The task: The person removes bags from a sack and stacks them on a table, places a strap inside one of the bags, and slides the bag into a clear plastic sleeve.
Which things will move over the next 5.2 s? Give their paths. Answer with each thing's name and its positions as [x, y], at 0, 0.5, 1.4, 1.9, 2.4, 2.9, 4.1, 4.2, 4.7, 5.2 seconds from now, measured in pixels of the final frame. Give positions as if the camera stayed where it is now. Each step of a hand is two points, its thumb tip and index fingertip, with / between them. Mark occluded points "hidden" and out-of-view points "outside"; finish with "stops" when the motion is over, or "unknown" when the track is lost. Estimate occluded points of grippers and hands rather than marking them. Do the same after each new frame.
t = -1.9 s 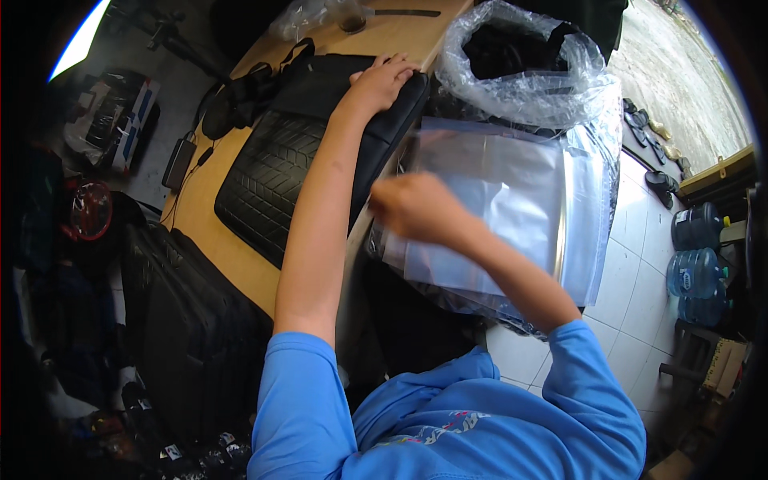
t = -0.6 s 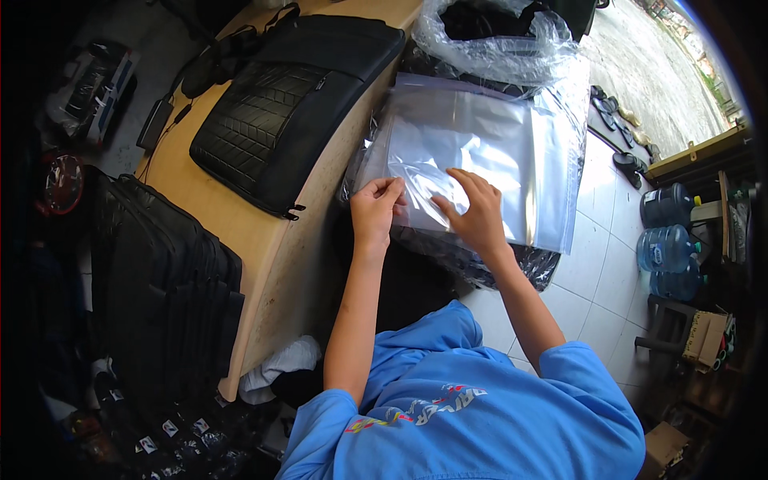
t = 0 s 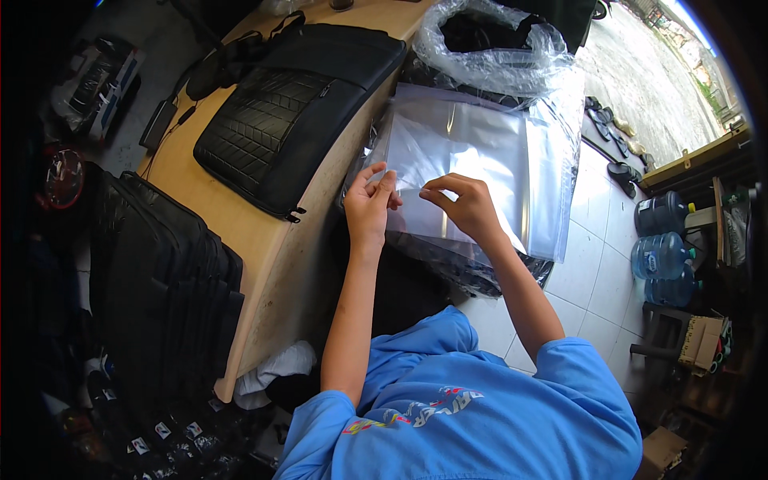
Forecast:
black laptop bag: [295, 113] [295, 113] [295, 113] [295, 113] [295, 113] [295, 113] [348, 99] [368, 101] [497, 128] [545, 121]
clear plastic sleeve: [466, 170] [463, 168] [677, 104] [691, 132] [640, 102] [540, 79] hidden [68, 88] [174, 165] [233, 146]
left hand: [389, 167]/[387, 162] [383, 192]/[380, 184] [444, 190]/[435, 177] [406, 140]/[408, 131] [419, 135]/[415, 126] [401, 41]/[348, 1] unknown
right hand: [427, 188]/[429, 185] [544, 72]/[537, 74] unknown

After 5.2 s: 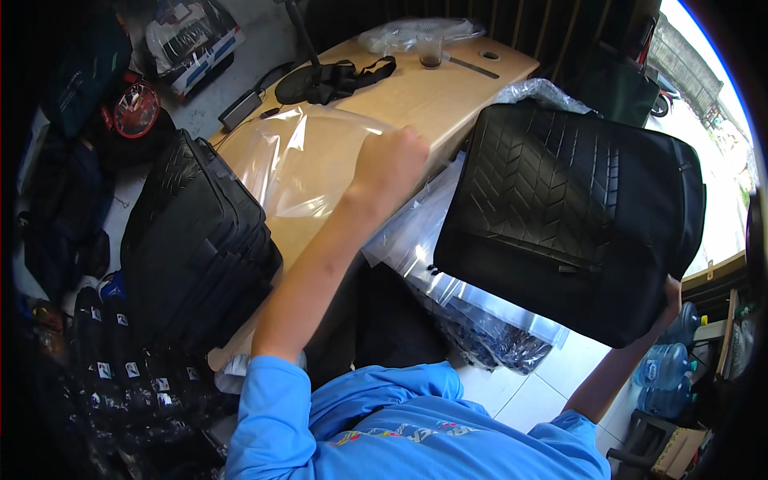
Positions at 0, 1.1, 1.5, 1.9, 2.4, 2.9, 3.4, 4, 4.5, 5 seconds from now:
black laptop bag: [570, 216] [566, 165] [478, 123] [435, 124] [426, 122] stops
clear plastic sleeve: [306, 162] [290, 157] [275, 161] [279, 159] [280, 163] [295, 165] [306, 161] [318, 185] [313, 174] [305, 169]
left hand: [418, 148]/[414, 149] [349, 147]/[344, 150] [315, 128]/[314, 145] [321, 131]/[319, 136] [344, 143]/[338, 144] [355, 177]/[349, 176] [359, 176]/[347, 179] [332, 148]/[328, 145] [356, 183]/[355, 184] [357, 174]/[355, 173]
right hand: [666, 274]/[656, 271] [656, 186]/[645, 186] [563, 136]/[553, 131] [507, 140]/[504, 139] [371, 151]/[376, 134] [389, 122]/[385, 107] [377, 166]/[373, 167] [387, 172]/[404, 145] [427, 147]/[425, 131] [503, 151]/[520, 170]

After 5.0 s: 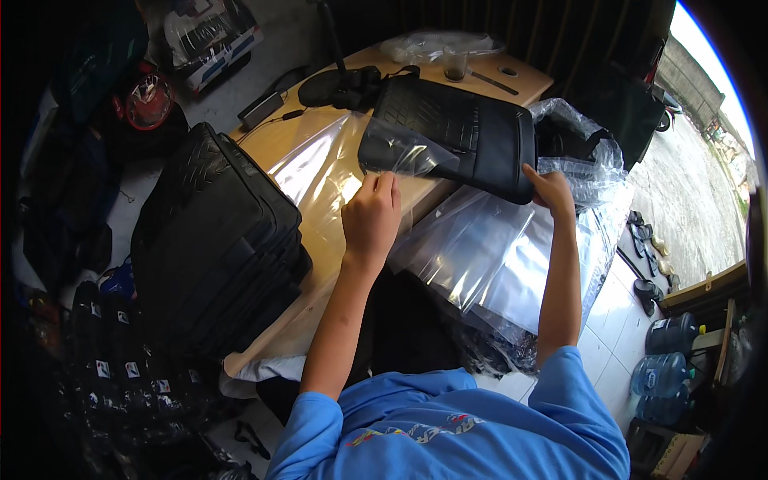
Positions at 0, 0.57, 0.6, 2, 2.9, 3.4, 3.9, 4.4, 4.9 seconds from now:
black laptop bag: [450, 134] [456, 133] [460, 132] [513, 245] [497, 221] [486, 224] [488, 224] [485, 234] [480, 239]
clear plastic sleeve: [342, 170] [343, 174] [345, 172] [348, 174] [357, 177] [352, 173] stops
left hand: [395, 179]/[391, 178] [390, 184]/[388, 178] [389, 183]/[387, 178] [414, 191]/[416, 180] [382, 235]/[376, 230] [366, 225]/[364, 216] [368, 238]/[370, 226] [354, 246]/[355, 232] [363, 245]/[366, 229]
right hand: [524, 165]/[538, 185] [523, 159]/[519, 162] [527, 159]/[525, 161] [608, 296]/[595, 300] [578, 280]/[571, 278] [569, 290]/[553, 283] [563, 292]/[555, 290] [553, 303]/[549, 288] [540, 313]/[542, 295]

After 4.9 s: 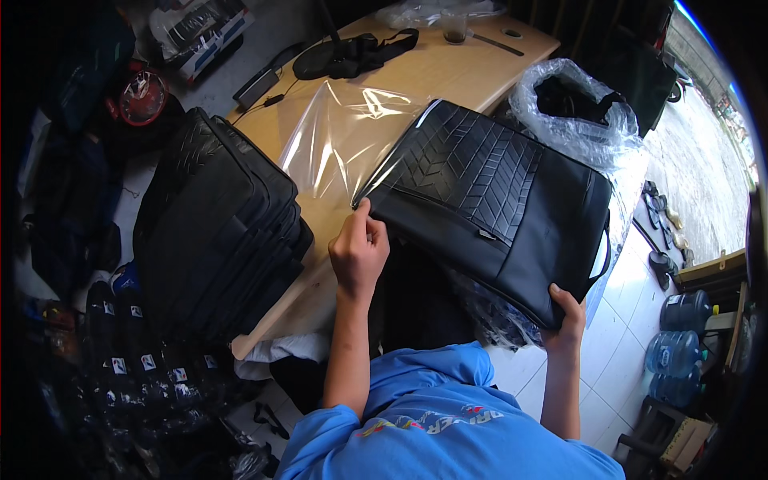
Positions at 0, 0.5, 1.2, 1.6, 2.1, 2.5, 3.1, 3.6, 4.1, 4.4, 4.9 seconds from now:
black laptop bag: [490, 204] [505, 203] [497, 186] [498, 174] [486, 169] [481, 175] [505, 173] [499, 160] [468, 135] [468, 155] [435, 149]
clear plastic sleeve: [350, 138] [354, 131] [347, 141] [379, 126] [370, 122] [370, 128] [394, 124] [382, 127] [393, 123] [380, 129] [377, 130]
left hand: [364, 215]/[366, 198] [413, 131]/[408, 116] [470, 82]/[455, 91] [362, 124]/[352, 120] [396, 154]/[405, 150] [379, 156]/[393, 157] [418, 146]/[414, 180] [518, 66]/[501, 78] [547, 50]/[537, 67] [523, 49]/[509, 46] [515, 87]/[510, 90]
right hand: [555, 283]/[557, 264] [555, 282]/[556, 257] [564, 254]/[560, 228] [564, 247]/[556, 244] [529, 249]/[527, 238] [528, 246]/[532, 228] [550, 245]/[556, 223] [561, 232]/[558, 200] [544, 206]/[547, 180] [523, 204]/[528, 179] [498, 193]/[499, 171]

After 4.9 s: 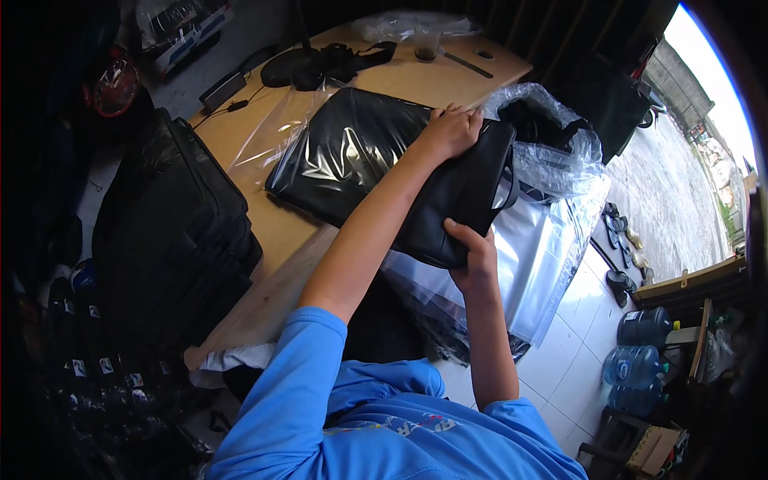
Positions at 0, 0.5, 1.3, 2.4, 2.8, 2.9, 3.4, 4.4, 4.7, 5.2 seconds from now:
black laptop bag: [390, 172] [379, 183] [377, 176] [380, 167] [387, 156] [383, 158] [385, 160] [352, 167] [350, 167] [356, 176]
clear plastic sleeve: [336, 146] [333, 157] [337, 151] [348, 143] [378, 134] [380, 141] [404, 165] [348, 198] [353, 193] [364, 187]
left hand: [480, 112]/[475, 113] [444, 152]/[439, 145] [442, 173]/[434, 155] [465, 131]/[465, 124] [521, 134]/[519, 120] [527, 143]/[526, 126] [550, 192]/[547, 174] [419, 298]/[417, 269] [434, 306]/[432, 275] [513, 224]/[496, 203]
right hand: [449, 219]/[453, 196] [485, 204]/[467, 200] [451, 223]/[446, 201] [446, 212]/[444, 192] [464, 183]/[457, 167] [463, 179]/[454, 170] [435, 184]/[430, 181] [387, 208]/[384, 198] [390, 205]/[385, 207] [401, 228]/[397, 214]

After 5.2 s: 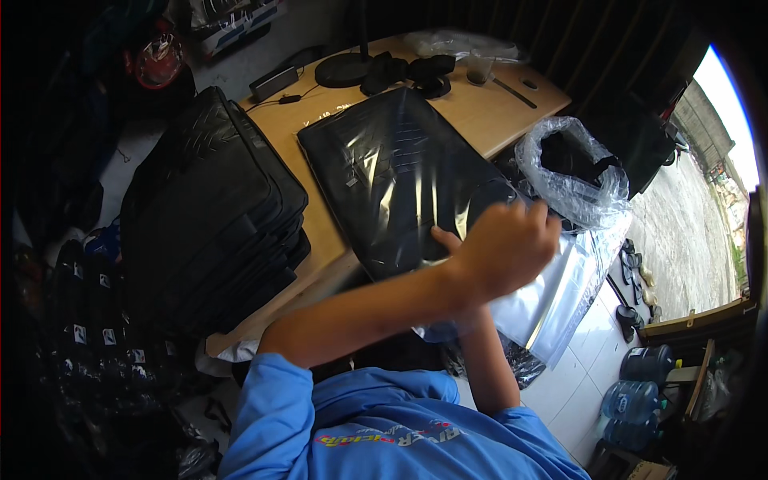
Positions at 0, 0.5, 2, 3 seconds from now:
black laptop bag: [406, 186] [403, 172] [429, 198] [405, 177]
clear plastic sleeve: [412, 198] [413, 188] [438, 207] [410, 188]
left hand: [550, 248]/[536, 226] [537, 220]/[525, 214] [439, 129]/[429, 106] [470, 287]/[474, 236]
right hand: [443, 241]/[440, 227] [440, 235]/[440, 218] [522, 239]/[497, 235] [477, 227]/[462, 221]

